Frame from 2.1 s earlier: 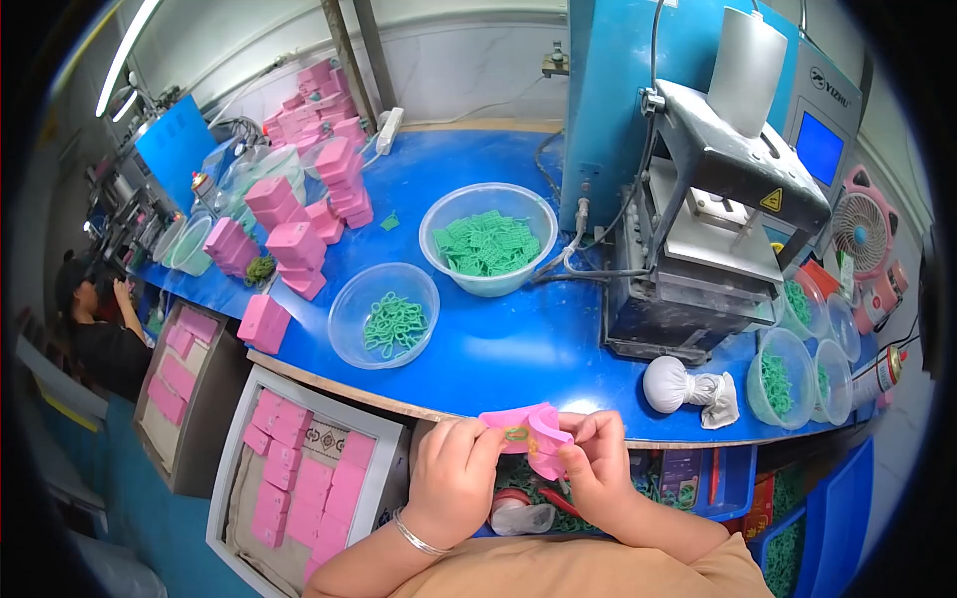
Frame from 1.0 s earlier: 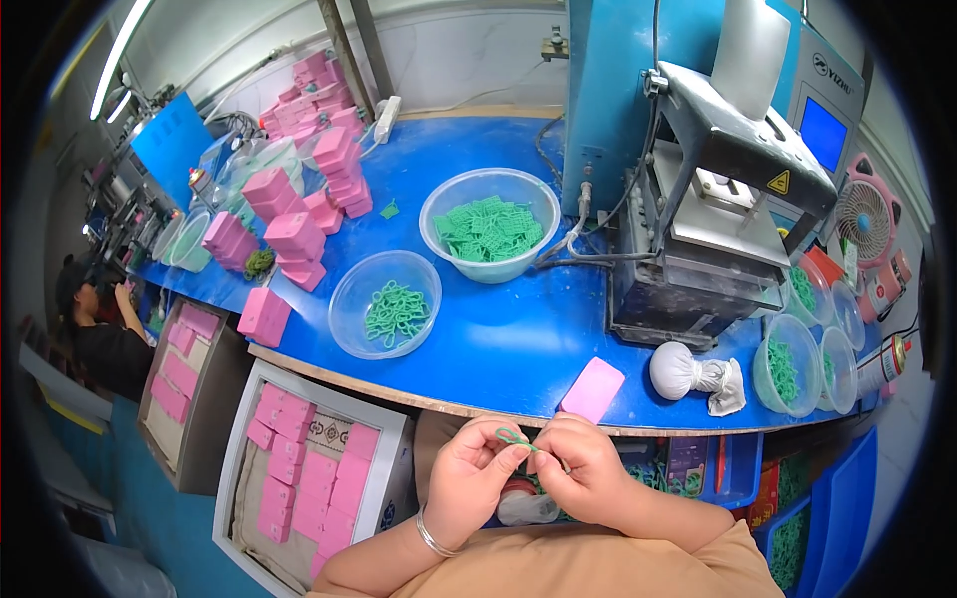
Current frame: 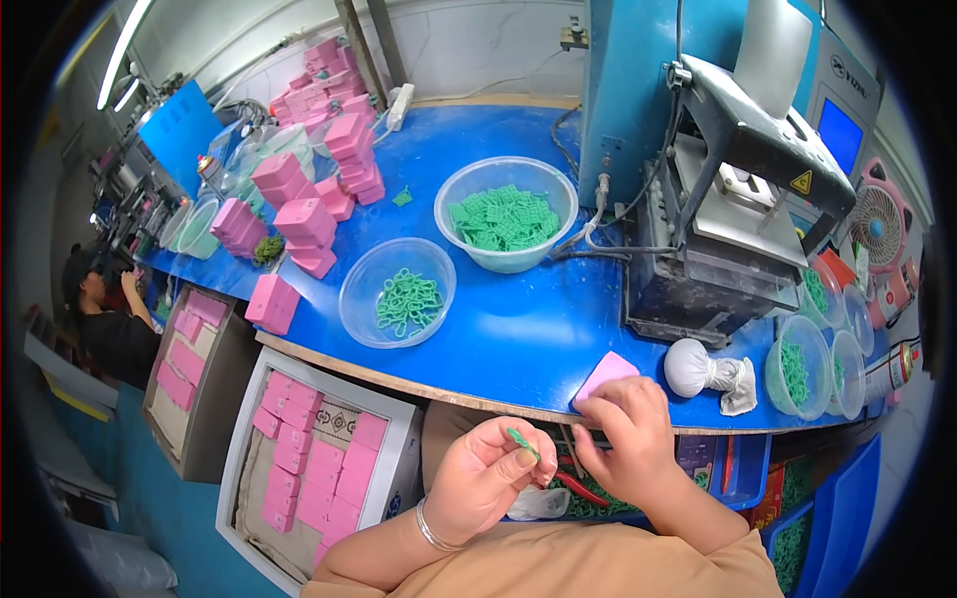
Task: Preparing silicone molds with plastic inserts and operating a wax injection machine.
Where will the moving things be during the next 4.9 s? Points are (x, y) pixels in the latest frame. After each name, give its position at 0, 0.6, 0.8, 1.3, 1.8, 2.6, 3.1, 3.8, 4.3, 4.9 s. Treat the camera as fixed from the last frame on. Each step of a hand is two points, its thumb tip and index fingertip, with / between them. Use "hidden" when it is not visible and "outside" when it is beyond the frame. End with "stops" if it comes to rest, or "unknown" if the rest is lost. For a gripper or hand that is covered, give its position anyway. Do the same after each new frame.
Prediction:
pink silicone mold: (606, 381) (592, 399) (590, 434) (575, 454) (562, 428) (580, 397) (659, 449) (607, 406) (629, 395) (739, 336)
pink silicone mold: hidden hidden hidden hidden hidden hidden (696, 460) (537, 348) stops
clear plastic plate: (727, 278) (727, 278) (727, 278) (727, 278) (734, 279) (729, 289) (680, 419) (635, 414) (632, 428) (711, 403)
left hand: (524, 452)/(532, 447) (381, 320)/(364, 294) (547, 469)/(544, 397) (577, 490)/(573, 428) (552, 472)/(560, 369) (597, 447)/(566, 343) (656, 490)/(666, 393) (613, 453)/(600, 376) (647, 460)/(645, 396) (656, 449)/(632, 346)
right hand: (582, 429)/(589, 406) (598, 426)/(596, 388) (596, 447)/(597, 412) (592, 444)/(594, 425) (781, 274)/(750, 289) (772, 279)/(728, 294) (696, 499)/(661, 438) (646, 487)/(623, 434) (643, 501)/(614, 463) (742, 491)/(710, 424)

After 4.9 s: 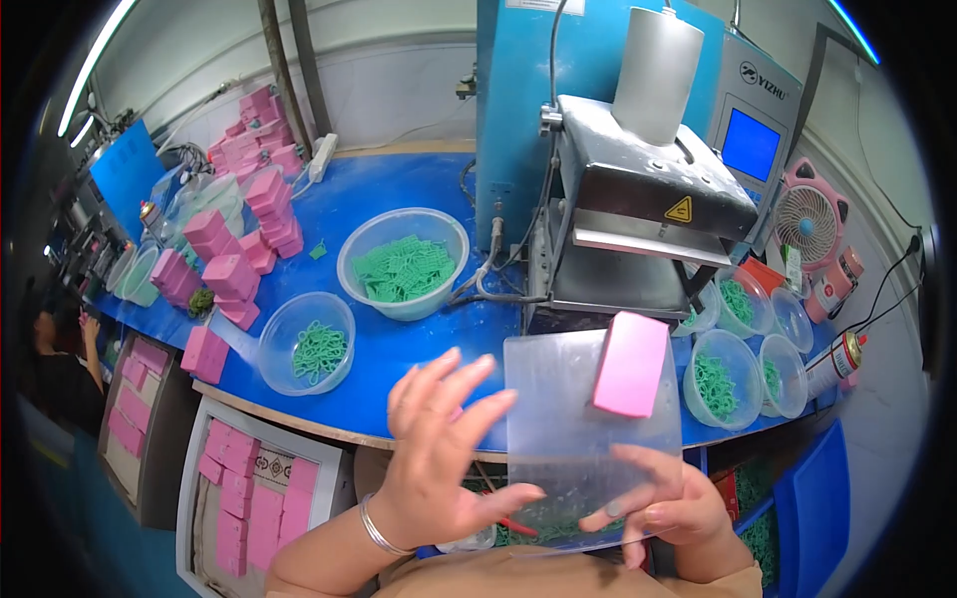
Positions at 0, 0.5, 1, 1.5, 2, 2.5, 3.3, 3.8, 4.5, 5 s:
pink silicone mold: (631, 365) (575, 464) (552, 422) (655, 310) (625, 222) hidden hidden hidden hidden hidden
pink silicone mold: (423, 394) (423, 394) (423, 394) (432, 403) (432, 406) (295, 471) (273, 461) stops
pink silicone mold: (268, 501) (268, 501) (268, 501) (268, 501) (268, 501) (268, 501) (274, 505) (409, 481) (439, 464) (444, 469)
clear plastic plate: (592, 437) (578, 471) (544, 459) (636, 386) (630, 296) (670, 289) (659, 285) (611, 308) stops
left hand: (535, 484)/(497, 390) (555, 511)/(580, 490) (554, 488)/(549, 429) (445, 432)/(408, 373) (445, 434)/(407, 372) (322, 487)/(278, 464) (272, 505)/(258, 492) (413, 473)/(418, 445) (444, 497)/(421, 439) (453, 502)/(427, 428)
right hand: (658, 513)/(615, 452) (589, 535)/(557, 507) (587, 535)/(553, 501) (725, 453)/(666, 394) (711, 317)/(675, 314) (734, 316)/(710, 310) (719, 309)/(693, 312) (424, 538)/(428, 482) (451, 468)/(445, 459) (471, 451)/(487, 441)

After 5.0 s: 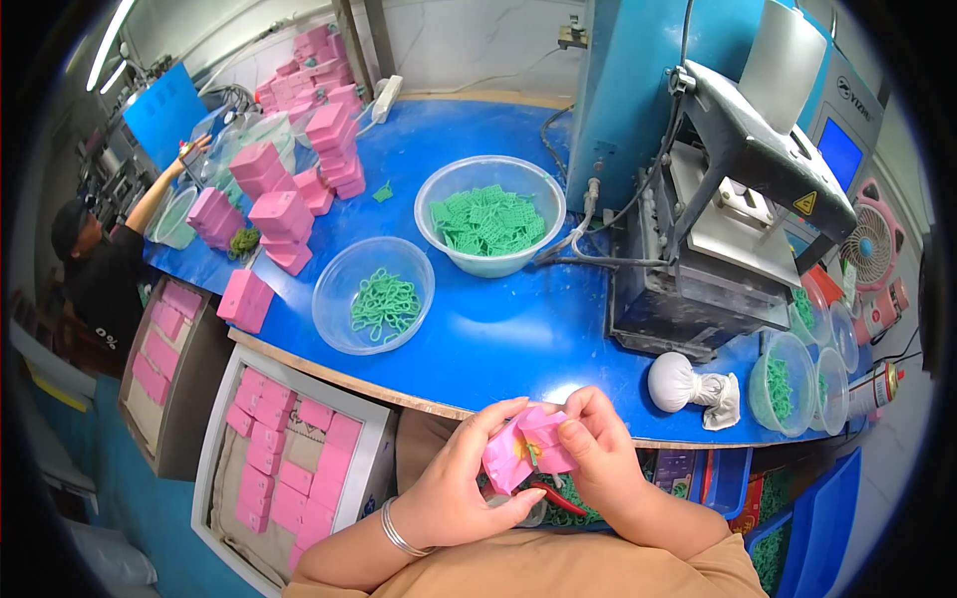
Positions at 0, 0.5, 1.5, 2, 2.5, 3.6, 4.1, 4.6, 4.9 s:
pink silicone mold: (528, 446) (531, 441) (528, 435) (546, 462) (543, 516) (558, 476) (564, 484) (576, 472) (538, 401)
green wax loop piece: (532, 450) (528, 446) (517, 438) (474, 425) (507, 448) hidden hidden hidden hidden
left hand: (530, 481)/(515, 399) (538, 473)/(515, 431) (497, 456)/(495, 438) (478, 450)/(487, 429) (518, 460)/(517, 449) (563, 511)/(543, 457) (546, 498)/(551, 470) (554, 487)/(552, 465) (531, 394)/(520, 356)
right hand: (560, 428)/(573, 417) (560, 435)/(530, 419) (543, 448)/(536, 421) (541, 448)/(536, 436) (526, 466)/(527, 468) (601, 400)/(553, 433) (548, 502)/(572, 482) (568, 490)/(576, 459) (763, 332)/(716, 325)

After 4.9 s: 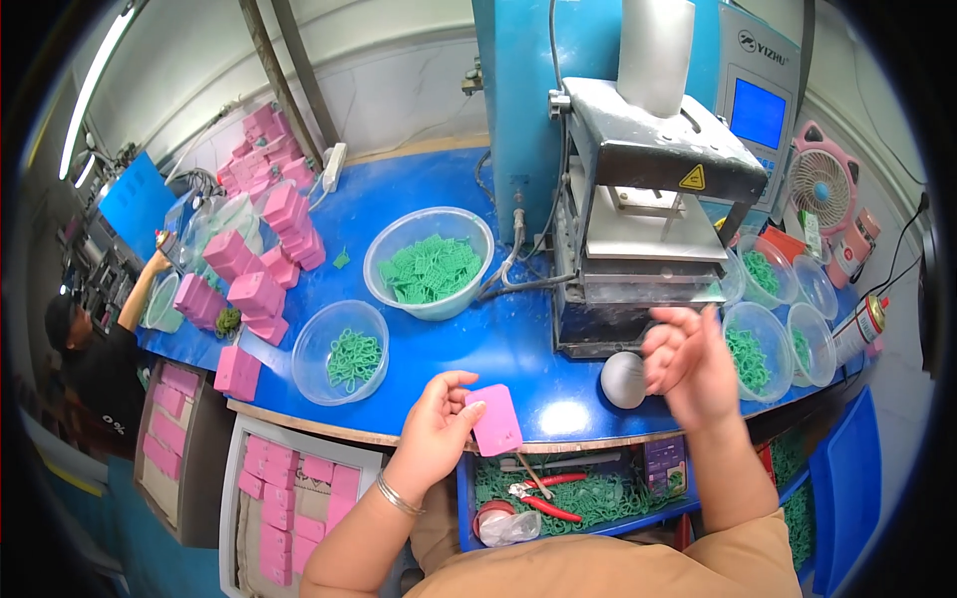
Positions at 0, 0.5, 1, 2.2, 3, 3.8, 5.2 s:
pink silicone mold: hidden hidden hidden hidden hidden (507, 406) (420, 461)
pink silicone mold: (493, 420) (479, 390) (459, 386) (446, 401) (439, 394) (483, 411) (658, 216)
clear plastic plate: (646, 287) (653, 288) (653, 285) (633, 317) (646, 323) (602, 426) (671, 284)
left hand: (492, 416)/(477, 384) (508, 430)/(477, 363) (491, 424)/(454, 344) (466, 432)/(441, 355) (462, 426)/(433, 354) (506, 429)/(467, 374) (434, 475)/(400, 438)
right hand: (702, 311)/(654, 316) (713, 266)/(668, 281) (715, 268)/(672, 280) (701, 295)/(653, 309) (702, 325)/(649, 344) (641, 487)/(613, 442) (739, 316)/(694, 289)

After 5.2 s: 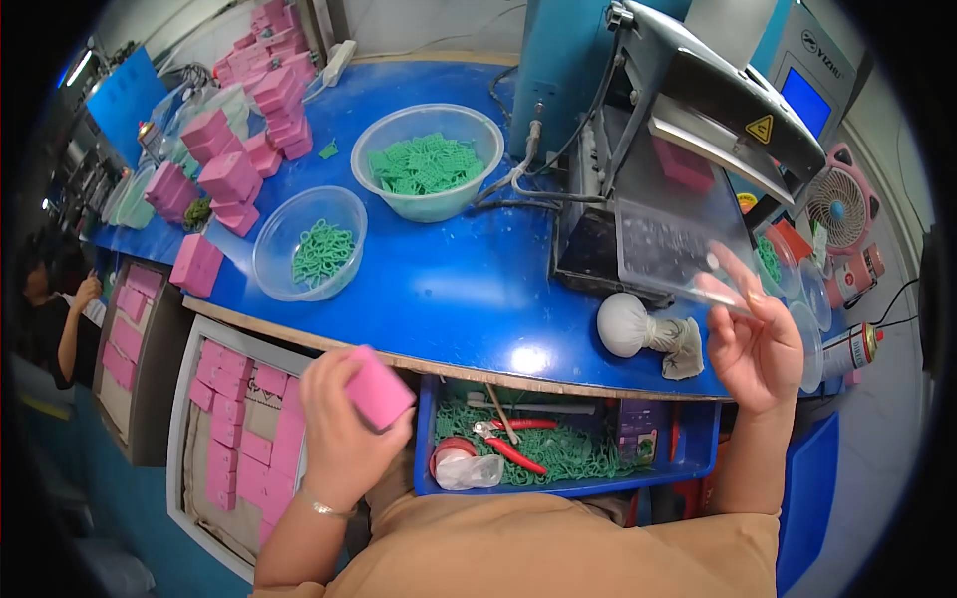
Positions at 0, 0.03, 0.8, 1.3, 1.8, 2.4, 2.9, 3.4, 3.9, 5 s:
pink silicone mold: (378, 389) (356, 393) (260, 413) stops
pink silicone mold: (256, 447) (256, 447) (256, 447) (260, 473) (301, 465) (462, 416) (457, 407) (454, 410) (461, 412) (467, 398)
clear plastic plate: (683, 239) (680, 232) (698, 228) hidden hidden (655, 228) stops
green wax loop piece: hidden hidden hidden hidden hidden hidden hidden hidden (458, 430) (452, 407)
left hand: (391, 407)/(358, 360) (374, 412)/(335, 368) (273, 418)/(257, 413) (275, 446)/(265, 441) (276, 432)/(267, 427) (393, 420)/(460, 377) (454, 440)/(443, 373) (456, 439)/(438, 380) (455, 439)/(441, 390) (432, 419)/(428, 407)
right hand: (753, 289)/(706, 251) (747, 278)/(706, 245) (752, 261)/(730, 244) unknown

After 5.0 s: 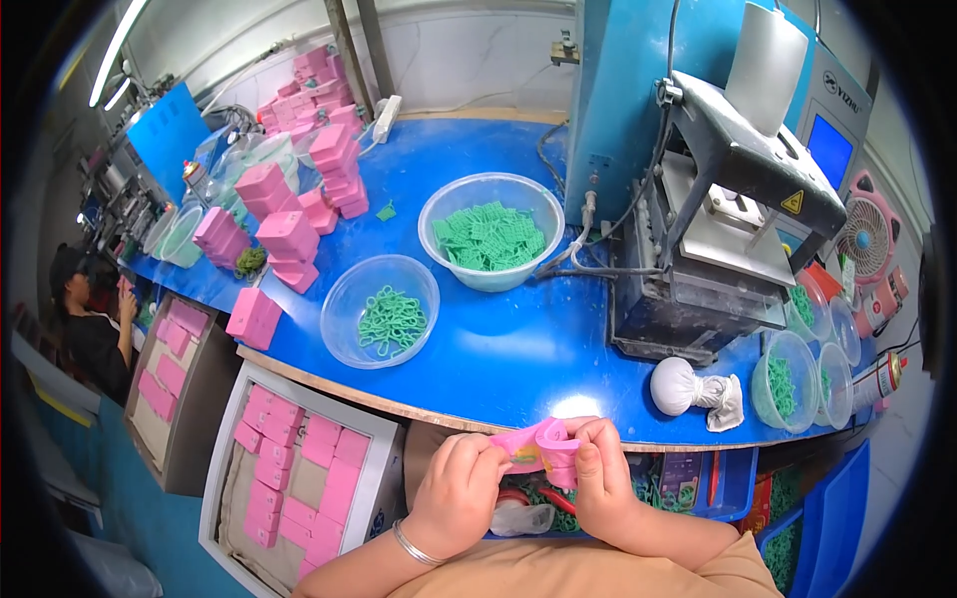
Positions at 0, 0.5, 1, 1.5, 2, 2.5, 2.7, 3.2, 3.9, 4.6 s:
pink silicone mold: (541, 450) (562, 526) (549, 533) (559, 533) stops
green wax loop piece: (523, 457) (498, 454) (511, 472) (516, 467) (529, 484) (528, 491) (532, 490) (536, 489) (541, 487) (550, 485)
left hand: (502, 468)/(501, 457) (496, 459)/(507, 450) (514, 468)/(510, 464) (524, 481)/(523, 468) (516, 501)/(524, 469) (518, 501)/(523, 483) (517, 501)/(527, 479) stops
right hand: (577, 445)/(572, 445) (527, 489)/(524, 478) (523, 477)/(517, 486) (539, 478)/(528, 471) (549, 486)/(550, 486) (547, 490)/(544, 490) (546, 488)/(542, 493) (544, 480)/(535, 480) (551, 479)/(542, 473) (553, 487)/(552, 476)

